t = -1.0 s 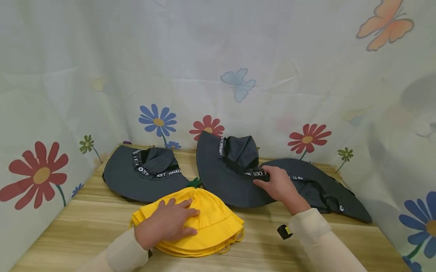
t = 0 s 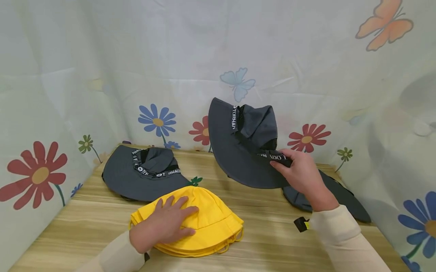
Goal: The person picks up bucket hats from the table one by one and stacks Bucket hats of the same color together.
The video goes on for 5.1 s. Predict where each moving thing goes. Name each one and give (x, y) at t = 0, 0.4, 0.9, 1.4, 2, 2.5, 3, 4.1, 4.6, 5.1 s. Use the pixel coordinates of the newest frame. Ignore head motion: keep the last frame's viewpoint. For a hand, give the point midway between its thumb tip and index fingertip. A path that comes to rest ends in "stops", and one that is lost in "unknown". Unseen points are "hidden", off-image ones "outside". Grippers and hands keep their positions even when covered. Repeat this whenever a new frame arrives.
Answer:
dark gray bucket hat: (245, 145) (240, 144) (235, 142) (250, 158) (281, 162) (307, 190) (310, 212) (304, 229) stops
left hand: (201, 219) (199, 211) (199, 158) (198, 151) (223, 161) (251, 186) (258, 194) (259, 214) (266, 223) (262, 232)
right hand: (274, 160) (280, 161) (283, 160) (294, 158) (334, 150) (360, 174) (356, 189) (336, 213) (337, 209) unknown

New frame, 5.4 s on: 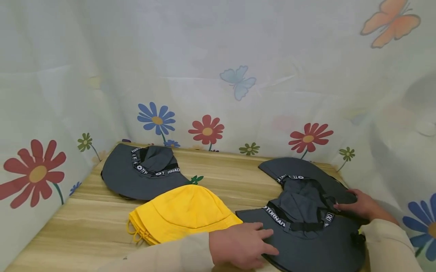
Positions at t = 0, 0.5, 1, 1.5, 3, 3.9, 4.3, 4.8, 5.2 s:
dark gray bucket hat: (302, 230) (304, 230) (303, 230) (304, 229) (302, 221) (317, 237) stops
dark gray bucket hat: (310, 173) (310, 173) (312, 174) (315, 176) (308, 151) (291, 166) (289, 171) (275, 179) (279, 174)
left hand: (272, 256) (280, 266) (279, 256) (281, 250) (278, 227) (240, 150) (241, 153) (234, 163) (229, 160)

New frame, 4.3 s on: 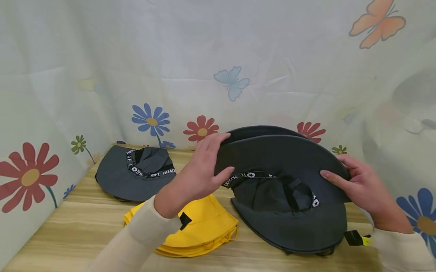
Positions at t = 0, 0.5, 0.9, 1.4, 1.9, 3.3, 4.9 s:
dark gray bucket hat: (281, 169) (268, 178) (272, 172) (239, 179) (240, 183) (264, 177) (296, 195)
left hand: (234, 153) (227, 162) (223, 159) (221, 163) (223, 177) (211, 156) (247, 177)
right hand: (324, 170) (318, 176) (312, 177) (285, 178) (269, 181) (288, 169) (350, 177)

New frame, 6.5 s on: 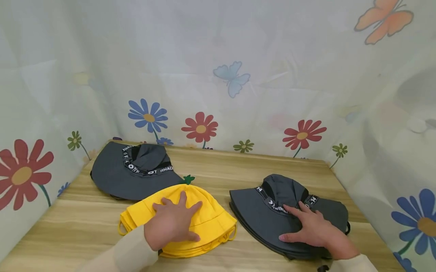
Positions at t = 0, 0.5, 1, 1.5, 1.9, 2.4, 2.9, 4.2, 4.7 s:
dark gray bucket hat: (286, 214) (271, 202) (269, 196) (275, 194) stops
dark gray bucket hat: (135, 171) (135, 171) (135, 171) (135, 171) (135, 171) (138, 173) (137, 172) (134, 154) (143, 124)
left hand: (204, 217) (205, 219) (205, 219) (190, 195) (145, 159) (119, 159) (114, 165) (112, 141) (121, 123)
right hand: (284, 215) (276, 199) (273, 193) stops

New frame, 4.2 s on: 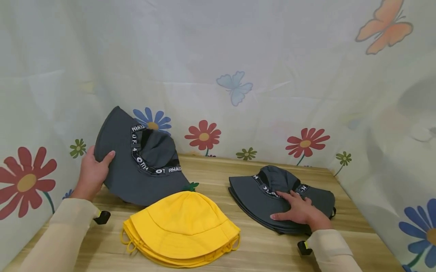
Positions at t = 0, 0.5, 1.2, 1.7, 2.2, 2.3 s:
dark gray bucket hat: (138, 161) (148, 131) (193, 145) (207, 162) (215, 162) (218, 164)
left hand: (116, 147) (127, 130) (167, 142) (177, 150) (180, 146) (178, 143)
right hand: (277, 201) (278, 200) (261, 173) (248, 190) (262, 189) (264, 188)

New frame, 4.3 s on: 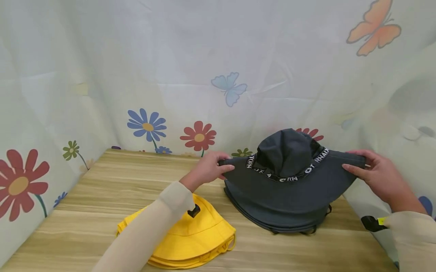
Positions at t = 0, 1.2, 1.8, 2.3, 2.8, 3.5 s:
dark gray bucket hat: (287, 174) (276, 197) stops
stack of yellow bucket hats: (185, 234) (185, 234) (185, 234) (185, 234) (177, 229) (170, 194)
left hand: (237, 167) (240, 186) (239, 210) (217, 222) (204, 230) (193, 196)
right hand: (342, 160) (285, 180) (267, 197) stops

